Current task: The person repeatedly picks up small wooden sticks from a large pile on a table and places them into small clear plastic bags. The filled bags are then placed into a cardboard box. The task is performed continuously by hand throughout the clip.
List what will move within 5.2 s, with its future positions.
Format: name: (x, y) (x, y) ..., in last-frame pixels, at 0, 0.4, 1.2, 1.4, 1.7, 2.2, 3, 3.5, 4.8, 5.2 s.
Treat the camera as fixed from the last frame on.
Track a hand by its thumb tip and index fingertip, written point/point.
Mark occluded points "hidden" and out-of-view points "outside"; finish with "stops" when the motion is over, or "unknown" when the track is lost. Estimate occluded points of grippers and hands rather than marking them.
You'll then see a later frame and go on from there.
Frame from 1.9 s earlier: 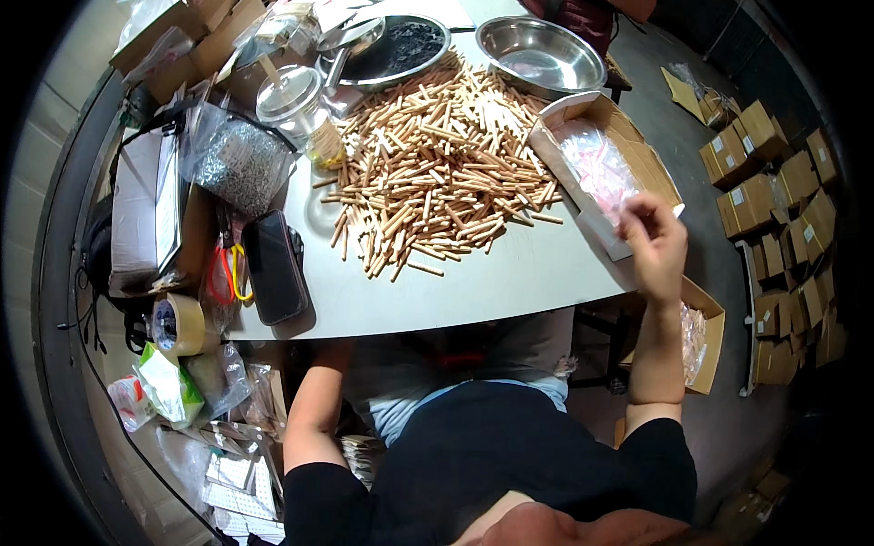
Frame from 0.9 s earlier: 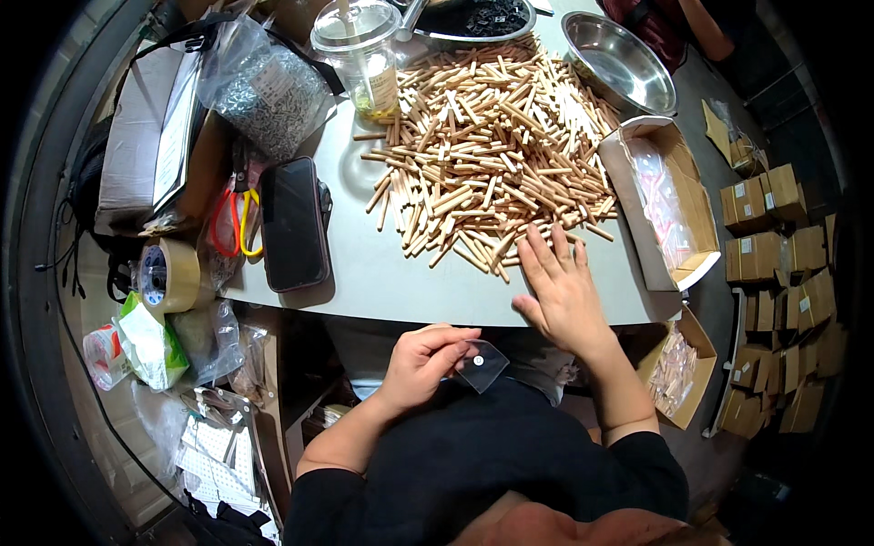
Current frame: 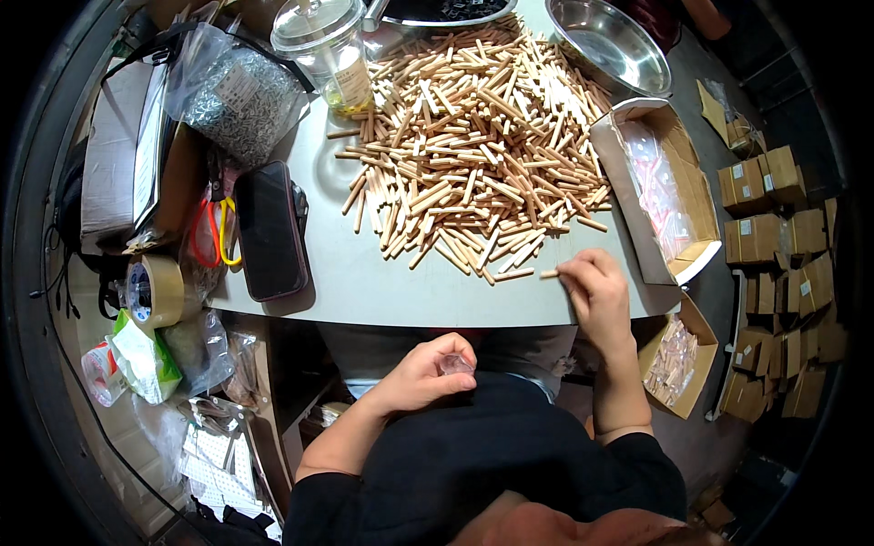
small clear plastic bag: (456, 364) (460, 367) (493, 355) (491, 352) (495, 344) (506, 356) (585, 353) (693, 352) hidden hidden
small clear plastic bag: hidden hidden hidden hidden hidden hidden hidden hidden (474, 346) (497, 368)
small bunch of wooden sticks: (550, 274) (521, 276) (512, 274) (508, 278) (509, 283) (506, 354) hidden hidden hidden hidden
small bunch of wooden sticks: hidden hidden hidden hidden hidden hidden hidden hidden (558, 246) (570, 264)
left hand: (475, 384)/(468, 368) (489, 385)/(473, 374) (519, 375)/(503, 369) (516, 374)/(500, 365) (516, 368)/(507, 356) (526, 376)/(538, 350) (582, 344)/(584, 340) (654, 235)/(655, 229) (470, 338)/(483, 329) (507, 390)/(512, 372)
right hand: (563, 277)/(564, 266) (540, 280)/(539, 266) (525, 282)/(521, 259) (525, 284)/(523, 262) (527, 289)/(523, 273) (524, 365)/(512, 351) (587, 358)/(600, 354) (688, 352)/(694, 363) (561, 257)/(563, 243) (574, 285)/(582, 257)

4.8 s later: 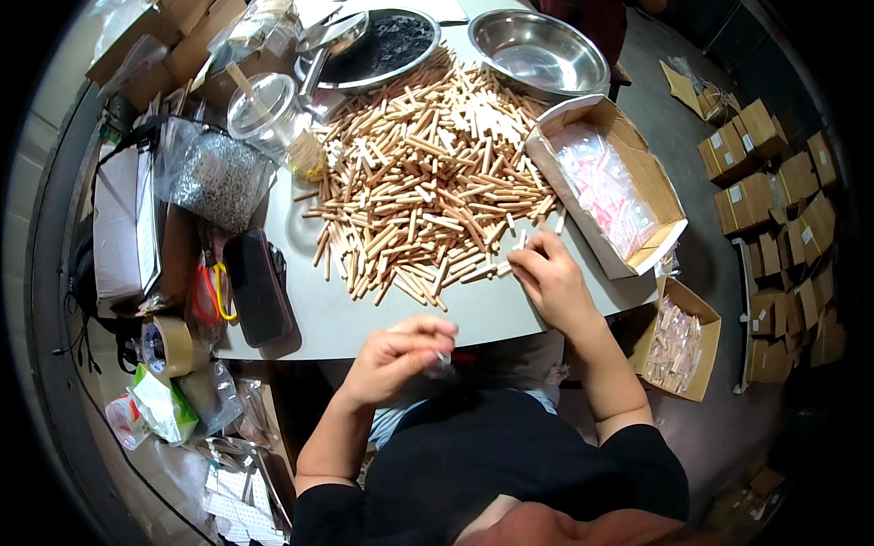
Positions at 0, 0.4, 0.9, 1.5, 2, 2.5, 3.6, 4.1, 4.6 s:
small clear plastic bag: (440, 366) (472, 384) (477, 372) (496, 359) (497, 367) (557, 353) hidden hidden hidden
small clear plastic bag: hidden hidden hidden hidden hidden hidden (598, 201) (451, 379) (491, 369)
small bunch of wooden sticks: (512, 262) (526, 277) (534, 268) (504, 327) (495, 365) hidden hidden hidden hidden
small bunch of wooden sticks: hidden hidden hidden hidden hidden hidden hidden (522, 274) (517, 253)
left hand: (435, 360)/(446, 350) (483, 403)/(487, 386) (498, 392)/(494, 382) (509, 373)/(510, 366) (514, 386)/(524, 351) (548, 346)/(548, 345) (583, 200)/(590, 194) (455, 368)/(466, 364) (512, 388)/(510, 379)
right hand: (517, 271)/(516, 258) (536, 295)/(536, 267) (553, 277)/(549, 257) (524, 324)/(508, 311) (513, 375)/(511, 365) (562, 356)/(570, 349) (553, 261)/(555, 233) (542, 289)/(541, 280) (523, 262)/(518, 239)

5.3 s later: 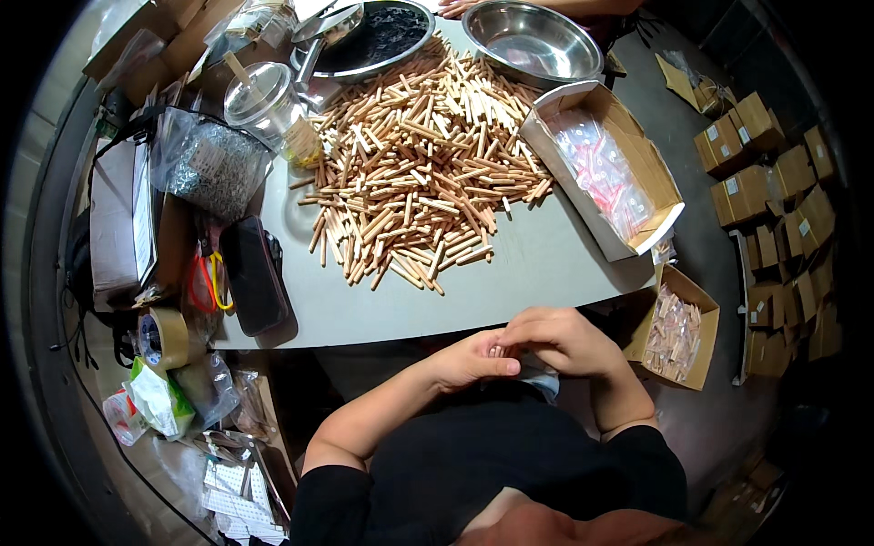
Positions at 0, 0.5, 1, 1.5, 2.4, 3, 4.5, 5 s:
small clear plastic bag: (498, 351) (530, 339) (593, 315) hidden hidden hidden hidden hidden
small clear plastic bag: hidden hidden hidden hidden (406, 324) (465, 362) (476, 348) (476, 349)
left hand: (520, 366)/(530, 353) (525, 339)/(525, 330) (588, 295)/(590, 292) (581, 177)/(583, 176) (418, 310)/(417, 308) (489, 378)/(482, 369) (498, 362)/(491, 358) (499, 362)/(491, 359)
right hand: (521, 353)/(501, 344) (536, 346)/(542, 337) (596, 325)/(611, 328) (653, 318)/(664, 321) (505, 275)/(505, 264) (493, 278)/(490, 264) (494, 300)/(490, 270) (499, 297)/(491, 267)

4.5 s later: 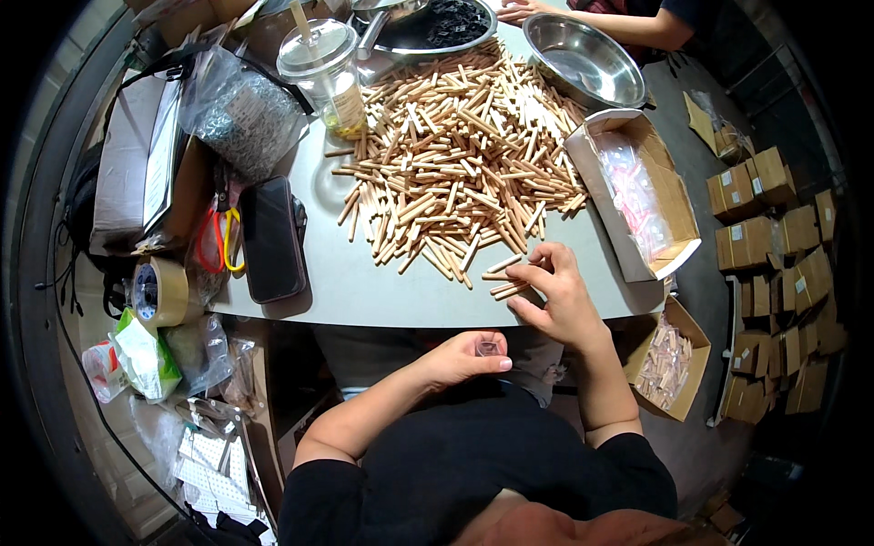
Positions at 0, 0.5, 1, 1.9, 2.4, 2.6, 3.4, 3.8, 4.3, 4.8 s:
small clear plastic bag: (488, 348) (488, 349) (494, 342) (553, 343) (616, 339) (634, 340) hidden hidden hidden hidden
small clear plastic bag: hidden hidden hidden hidden hidden hidden hidden (633, 176) (563, 213) (466, 360)
small bunch of wooden sticks: (508, 284) (508, 284) (501, 312) hidden hidden hidden hidden hidden hidden hidden
left hand: (509, 365)/(501, 360) (510, 365)/(501, 361) (504, 355)/(506, 351) (548, 342)/(550, 338) (608, 332)/(614, 330) (628, 333)/(635, 330) (617, 198)/(612, 188) (632, 175)/(634, 167) (575, 189)/(566, 190) (459, 369)/(442, 364)
right hand: (515, 302)/(516, 273) (521, 300)/(518, 269) (513, 318)/(498, 306) (558, 347)/(567, 339) (617, 345)/(626, 340) (629, 341)/(638, 340) (650, 334)/(658, 330) (558, 288)/(562, 270) (524, 280)/(529, 272) (524, 284)/(528, 278)

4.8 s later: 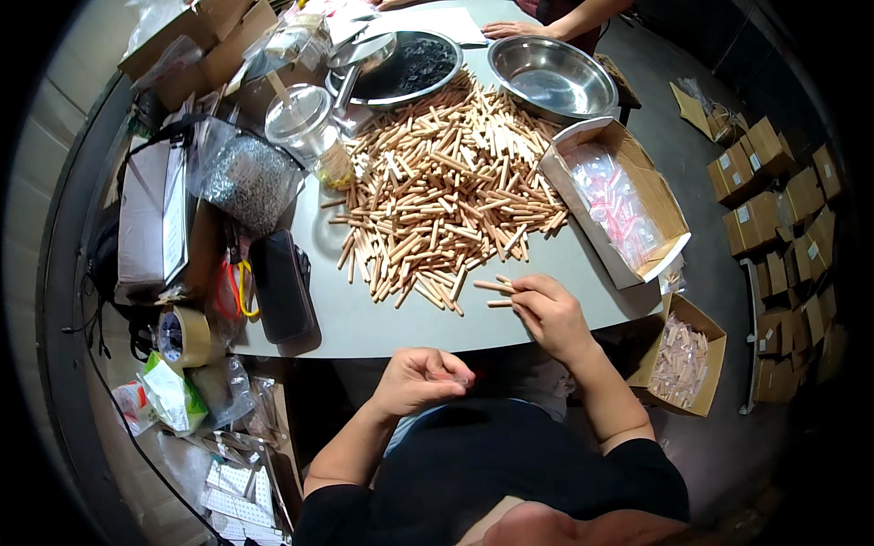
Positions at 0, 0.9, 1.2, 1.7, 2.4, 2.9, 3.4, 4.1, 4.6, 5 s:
small clear plastic bag: (464, 381) (495, 364) (495, 365) (510, 373) (564, 348) (699, 343) hidden hidden hidden hidden
small clear plastic bag: hidden hidden hidden hidden hidden hidden (597, 182) (405, 339) (439, 387) (464, 387)
small bunch of wooden sticks: (498, 292) (490, 323) (495, 355) hidden hidden hidden hidden hidden hidden hidden
small bunch of wooden sticks: hidden hidden hidden hidden hidden hidden hidden hidden (487, 299) (457, 300)
left hand: (458, 389)/(442, 386) (516, 379)/(504, 374) (517, 379)/(518, 368) (534, 402)/(539, 363) (554, 345)/(562, 342) (604, 210)/(606, 200) (591, 182)/(589, 176) (406, 314)/(394, 323) (438, 381)/(435, 379) (471, 403)/(466, 389)
right hand: (516, 305)/(518, 298) (511, 323)/(497, 307) (515, 376)/(493, 363) (520, 390)/(521, 373) (568, 352)/(578, 345) (693, 342)/(694, 352) (640, 331)/(649, 332) (480, 298)/(471, 284) (497, 310)/(493, 291) (456, 306)/(463, 299)

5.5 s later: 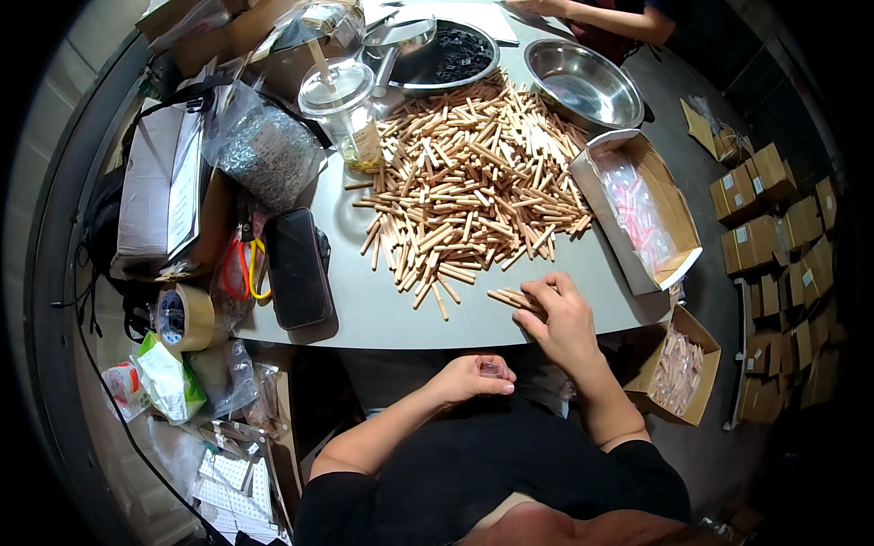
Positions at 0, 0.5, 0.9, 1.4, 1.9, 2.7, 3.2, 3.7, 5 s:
small clear plastic bag: (492, 370) (499, 363) (497, 362) (512, 350) (563, 349) hidden hidden hidden hidden
small clear plastic bag: hidden hidden hidden hidden hidden (615, 204) (556, 215) (476, 349) (503, 357)
small bunch of wooden sticks: (513, 299) (505, 343) hidden hidden hidden hidden hidden hidden hidden
small bunch of wooden sticks: hidden hidden hidden hidden hidden hidden hidden (507, 299) (549, 301)
left hand: (511, 390)/(504, 383) (520, 371)/(510, 369) (515, 369)/(519, 366) (533, 371)/(530, 339) (552, 343)/(558, 337) (614, 203)/(614, 194) (550, 195)/(563, 193) (483, 341)/(488, 329) (529, 367)/(519, 358)
right hand: (523, 312)/(528, 293) (517, 345)/(501, 336) (515, 365)/(496, 356) (534, 368)/(536, 360) (573, 352)/(580, 345) (660, 350)/(668, 348) (554, 282)/(544, 254) (502, 325)/(504, 275) (557, 318)/(560, 296)

